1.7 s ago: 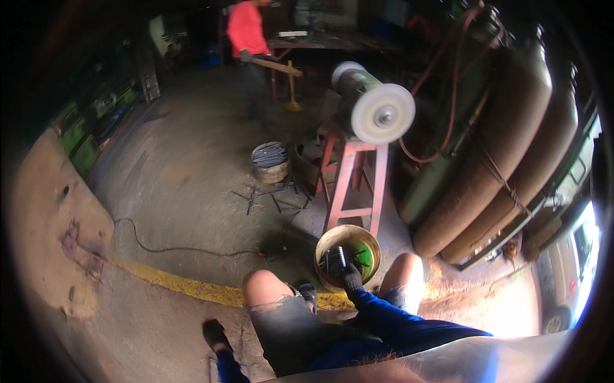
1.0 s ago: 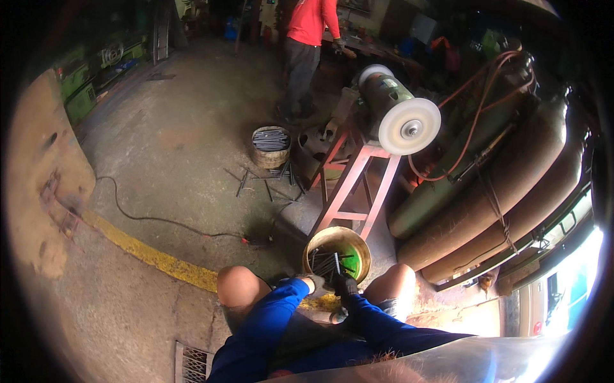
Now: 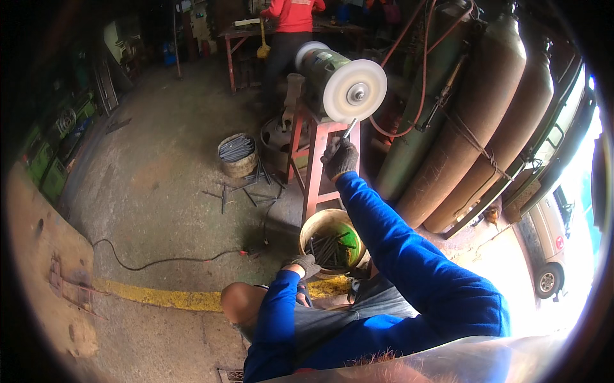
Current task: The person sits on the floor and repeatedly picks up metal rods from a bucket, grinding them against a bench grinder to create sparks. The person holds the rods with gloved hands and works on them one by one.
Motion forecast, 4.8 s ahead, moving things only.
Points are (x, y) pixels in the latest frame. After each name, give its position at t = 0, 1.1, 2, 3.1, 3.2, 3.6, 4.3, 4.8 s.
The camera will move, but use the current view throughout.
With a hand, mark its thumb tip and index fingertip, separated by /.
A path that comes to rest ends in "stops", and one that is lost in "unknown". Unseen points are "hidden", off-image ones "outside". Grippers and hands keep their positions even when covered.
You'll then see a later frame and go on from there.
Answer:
short metal rod: (348, 130) (352, 128) (350, 121) (343, 139) (339, 165) (351, 220) (356, 189) hidden
right hand: (341, 137)/(339, 145) (341, 139)/(341, 137) (335, 131)/(336, 127) (335, 155)/(332, 156) (341, 178)/(340, 175) (336, 233)/(334, 229) (344, 199)/(339, 201) (334, 263)/(333, 258)

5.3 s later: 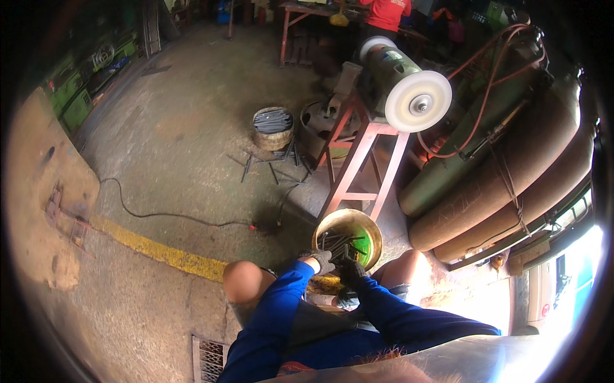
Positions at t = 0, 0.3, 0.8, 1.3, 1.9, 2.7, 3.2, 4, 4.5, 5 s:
short metal rod: hidden hidden (392, 154) (397, 143) (401, 134) hidden hidden hidden hidden hidden
left hand: (333, 267)/(326, 259) (331, 264)/(324, 257) (328, 265)/(322, 256) (331, 265)/(324, 258) (328, 265)/(322, 258) (319, 269)/(315, 264) (312, 275)/(308, 265) (334, 271)/(329, 264) (327, 261)/(321, 255) (330, 262)/(324, 255)
right hand: (340, 270)/(336, 262) (342, 255)/(341, 253) (390, 163)/(374, 174) (389, 157)/(380, 160) (394, 139)/(392, 144) (332, 276)/(330, 273) (334, 279)/(333, 276) (404, 144)/(396, 148) (388, 145)/(385, 145) (405, 142)/(395, 149)

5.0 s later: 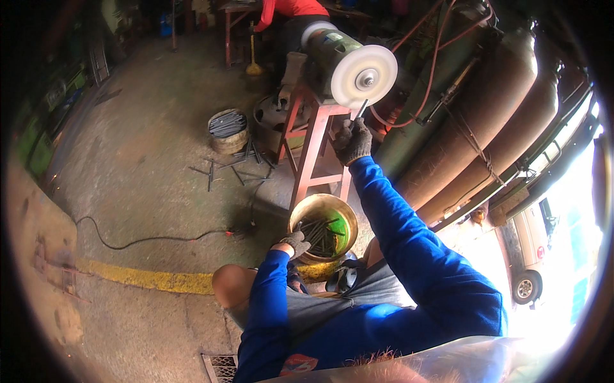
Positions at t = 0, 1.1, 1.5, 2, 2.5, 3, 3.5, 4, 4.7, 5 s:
short metal rod: (361, 110) (362, 107) (374, 112) (375, 110) (370, 104) (358, 105) (364, 105) (367, 109) (357, 108) (362, 106)
right hand: (360, 117)/(351, 124) (345, 129)/(350, 127) (346, 128)/(347, 126) (349, 120)/(349, 126) (363, 114)/(357, 122) (346, 117)/(341, 126) (344, 120)/(341, 122) (360, 116)/(357, 123) (350, 114)/(346, 124) (343, 120)/(343, 122)

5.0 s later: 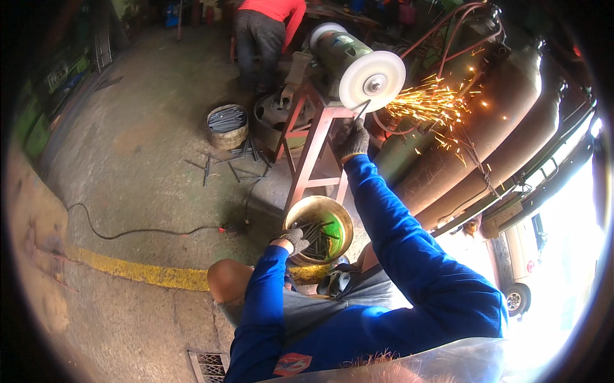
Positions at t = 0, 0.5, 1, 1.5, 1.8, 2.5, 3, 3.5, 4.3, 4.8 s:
short metal rod: (363, 110) (366, 109) (368, 119) (367, 115) (360, 113) (369, 111) (374, 109) (364, 114) (367, 115) (330, 231)
right hand: (343, 123)/(342, 125) (349, 117)/(347, 123) (364, 125)/(358, 131) (364, 123)/(354, 128) (358, 118)/(353, 130) (364, 119)/(354, 125) (356, 124)/(352, 128) (340, 130)/(342, 127) (343, 136)/(348, 137) (325, 249)/(323, 245)

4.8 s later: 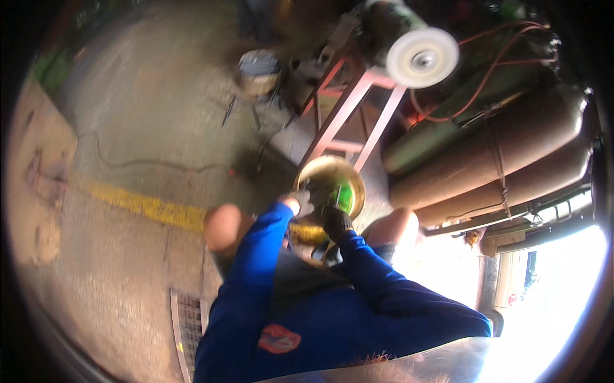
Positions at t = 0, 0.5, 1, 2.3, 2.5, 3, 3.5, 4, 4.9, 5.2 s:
short metal rod: hidden hidden (337, 199) (407, 87) (395, 83) (401, 83) (395, 80) (394, 80) (399, 79) (404, 79)
left hand: (311, 206)/(305, 200) (308, 218)/(301, 211) (304, 220)/(299, 212) (315, 207)/(309, 199) (311, 207)/(305, 200) (313, 205)/(307, 197) stops
right hand: (328, 213)/(328, 209) (322, 219)/(320, 216) (335, 209)/(325, 214) (376, 95)/(378, 94) (387, 91)/(384, 91) (398, 87)/(391, 86) (394, 84)/(385, 80) (389, 83)/(380, 81) (394, 80)/(385, 78) (395, 82)/(384, 74)

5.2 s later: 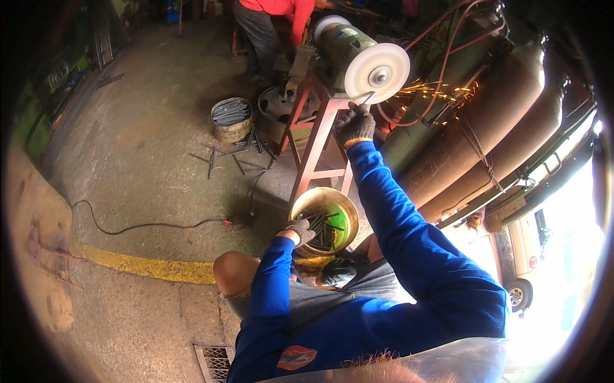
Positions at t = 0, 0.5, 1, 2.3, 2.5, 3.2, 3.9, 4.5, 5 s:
short metal rod: hidden hidden hidden hidden hidden hidden hidden (367, 146) (363, 121)
right hand: (359, 105)/(347, 100) (358, 108)/(347, 102) (354, 106)/(345, 103) (360, 107)/(355, 110) (356, 106)/(351, 110) (313, 235)/(314, 232) (314, 241)/(316, 236) (353, 163)/(353, 165) (347, 137)/(341, 139)

